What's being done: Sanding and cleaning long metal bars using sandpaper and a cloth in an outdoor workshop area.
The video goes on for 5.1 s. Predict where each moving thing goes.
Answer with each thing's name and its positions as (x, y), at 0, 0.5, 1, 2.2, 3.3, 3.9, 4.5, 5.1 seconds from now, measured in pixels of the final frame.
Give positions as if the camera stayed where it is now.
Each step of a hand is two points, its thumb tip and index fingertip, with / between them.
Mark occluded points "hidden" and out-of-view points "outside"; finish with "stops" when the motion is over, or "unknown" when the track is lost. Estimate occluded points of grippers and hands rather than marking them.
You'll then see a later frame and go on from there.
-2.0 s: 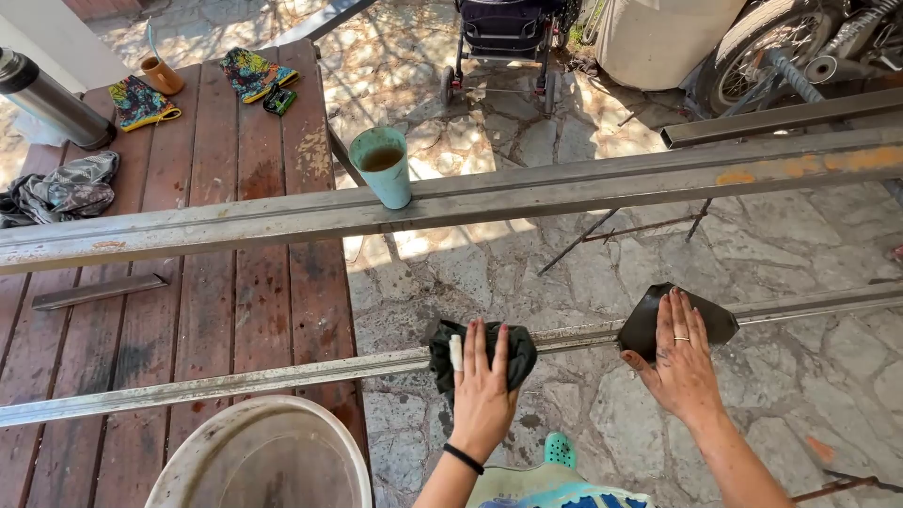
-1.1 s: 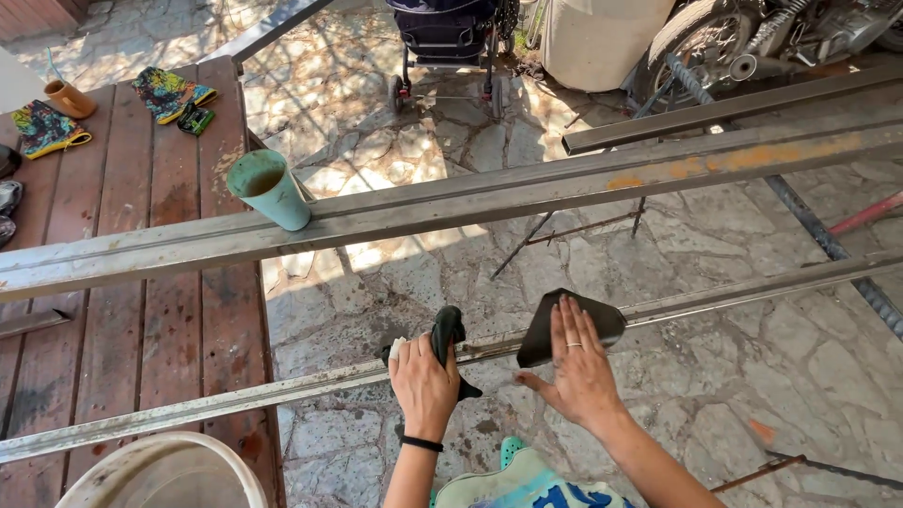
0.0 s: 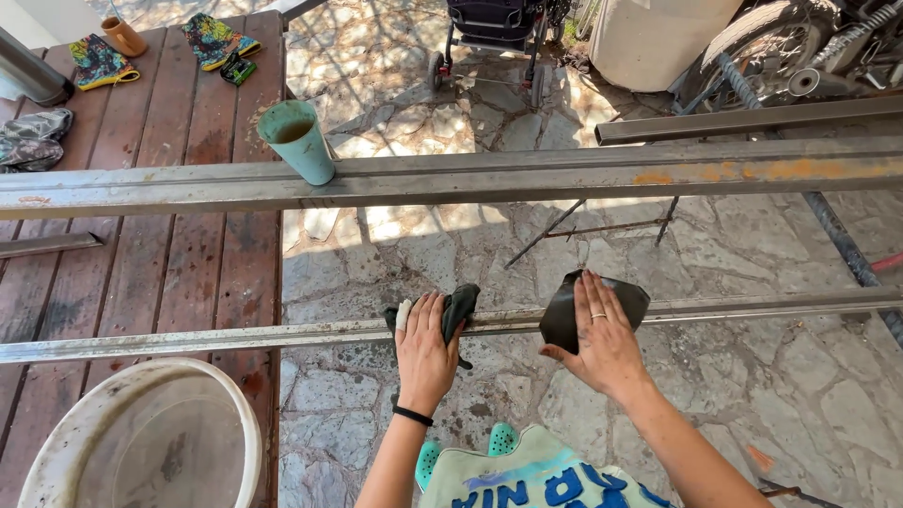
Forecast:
dark green cloth: (443, 313) (201, 374) (226, 327) (229, 335) (241, 314) (275, 328) (396, 318) (389, 314)
black sandpaper sheet: (593, 309) (571, 312) (395, 320) (343, 332) (483, 320) (602, 305) (576, 306) (604, 300)
left hand: (462, 324)/(443, 296) (124, 398)/(161, 376) (229, 301)/(222, 315) (259, 317)/(252, 309) (228, 294)/(239, 318) (301, 321)/(302, 299) (427, 331)/(392, 285) (426, 310)/(398, 317)
right hand: (539, 351)/(578, 279) (524, 352)/(559, 285) (337, 373)/(383, 301) (301, 381)/(325, 314) (429, 363)/(471, 294) (538, 339)/(597, 278) (513, 342)/(565, 273) (555, 306)/(594, 267)

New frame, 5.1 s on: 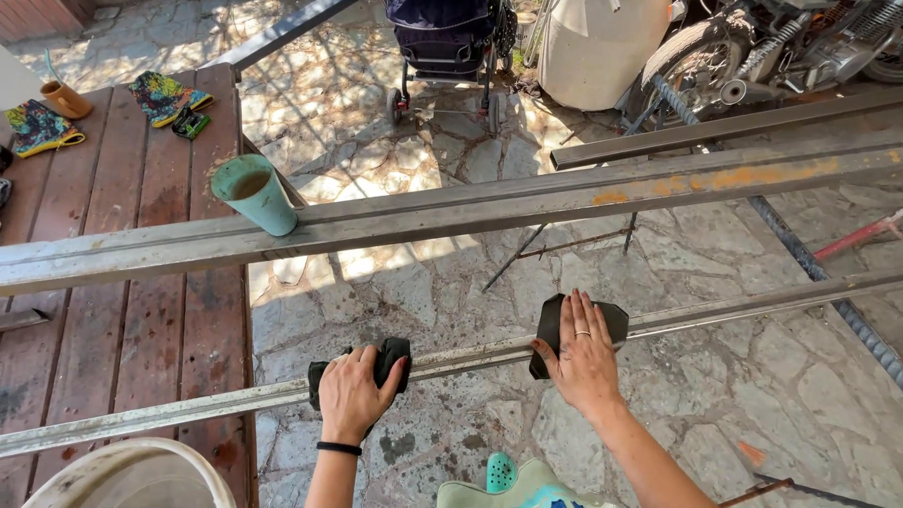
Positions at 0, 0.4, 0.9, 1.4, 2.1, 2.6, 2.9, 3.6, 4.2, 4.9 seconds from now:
dark green cloth: (364, 370) (370, 377) (369, 378) (368, 375) (366, 378) (368, 380) (366, 374) (505, 356) stops
black sandpaper sheet: (578, 332) (516, 349) (537, 343) (551, 336) (520, 344) (538, 341) (611, 322) (621, 342) (701, 317) (650, 338)
left hand: (402, 361)/(375, 370) (403, 362)/(376, 372) (395, 359)/(380, 369) (394, 357)/(379, 368) (393, 357)/(379, 368) (391, 360)/(380, 369) (390, 355)/(378, 373) (531, 328)/(516, 346) (521, 326)/(508, 343) (525, 327)/(514, 348)
right hand: (532, 343)/(566, 299) (467, 378)/(496, 320) (486, 358)/(529, 311) (502, 331)/(540, 295) (466, 325)/(502, 290) (481, 336)/(514, 302) (559, 305)/(593, 290) (583, 372)/(590, 313) (651, 337)/(683, 283) (602, 399)/(632, 316)

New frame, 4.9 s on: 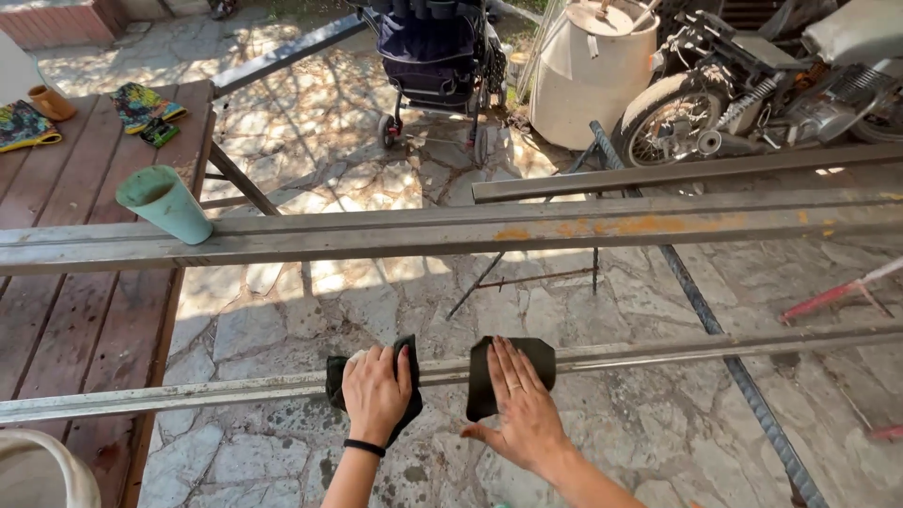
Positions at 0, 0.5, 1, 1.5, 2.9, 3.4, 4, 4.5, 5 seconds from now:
black sandpaper sheet: (509, 373) (497, 371) (495, 362) (500, 360) (501, 362) (469, 364) (521, 368) (560, 365) (612, 347)
left hand: (404, 351)/(394, 372) (405, 349)/(396, 368) (404, 350)/(396, 369) (405, 352)/(394, 372) (412, 361)/(396, 377) (414, 363)/(400, 379) (423, 368)/(406, 385) (414, 371)/(399, 386) (402, 363)/(392, 376)
right hand: (459, 432)/(489, 348) (449, 433)/(476, 353) (444, 410)/(478, 336) (450, 393)/(489, 329) (464, 348)/(511, 331) (431, 355)/(470, 328) (483, 362)/(527, 338) (520, 359)/(560, 332) (568, 336)/(604, 310)

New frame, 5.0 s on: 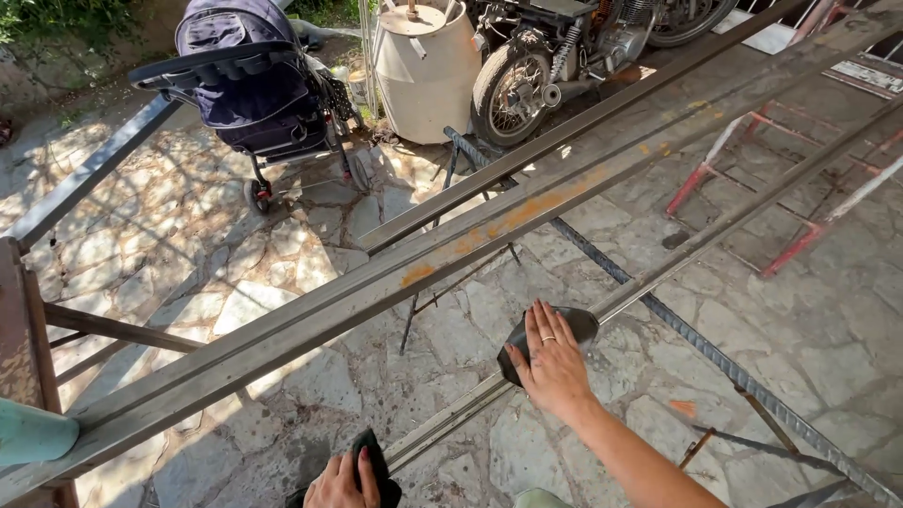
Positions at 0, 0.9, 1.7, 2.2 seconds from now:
black sandpaper sheet: (547, 339) (571, 342) (568, 342) (498, 384)
right hand: (506, 348)/(526, 307) (530, 380)/(546, 319) (530, 394)/(543, 323) (465, 438)/(464, 369)

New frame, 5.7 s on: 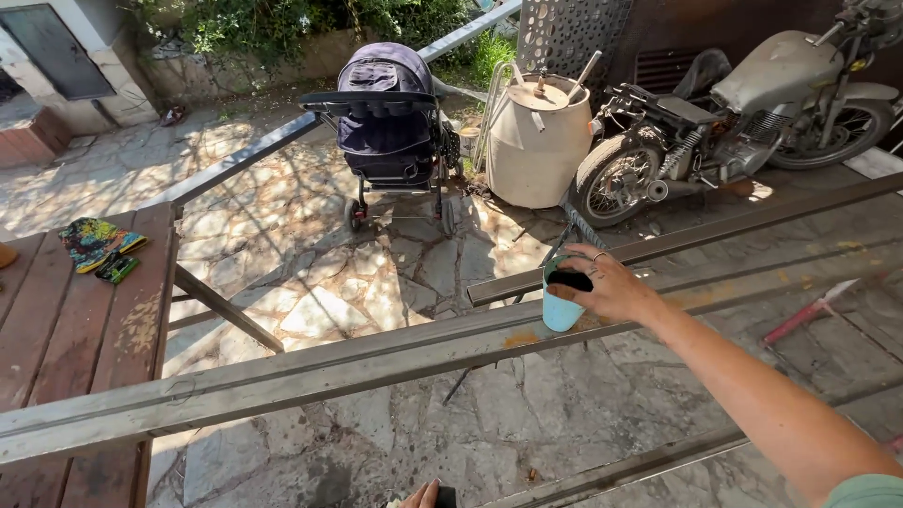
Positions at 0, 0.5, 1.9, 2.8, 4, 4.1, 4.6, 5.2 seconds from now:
dark green cloth: hidden (407, 502) outside stops
black sandpaper sheet: (570, 279) (563, 262) (540, 504) (503, 507) (706, 451) (685, 441) (646, 454) (676, 461)
right hand: (546, 283)/(559, 267) (559, 258)/(568, 241) (478, 481)/(505, 441) (447, 491)/(471, 460) (660, 425)/(672, 396) (627, 410)/(641, 386) (588, 422)/(597, 396) (622, 438)/(624, 411)

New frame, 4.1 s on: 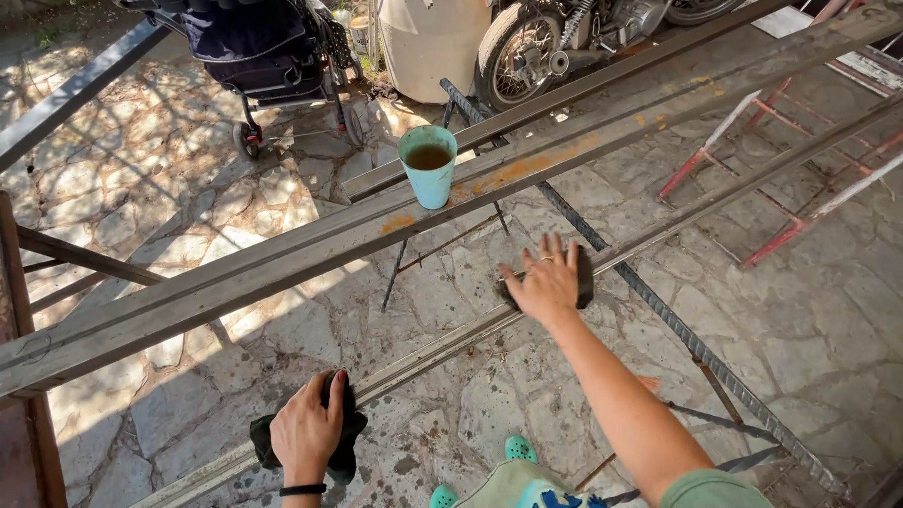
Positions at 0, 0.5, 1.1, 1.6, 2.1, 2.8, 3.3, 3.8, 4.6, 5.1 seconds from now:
black sandpaper sheet: (550, 279) (519, 299) (541, 297) (567, 276) (542, 287) (503, 328) (531, 313) (558, 285) (534, 302) (555, 290)
right hand: (497, 264)/(515, 243) (463, 281)/(478, 260) (492, 289)/(501, 267) (520, 266)/(537, 249) (484, 274)/(507, 270) (453, 324)/(489, 282) (485, 305)/(527, 269) (511, 279)/(555, 250) (484, 295)/(526, 262) (508, 283)/(553, 255)

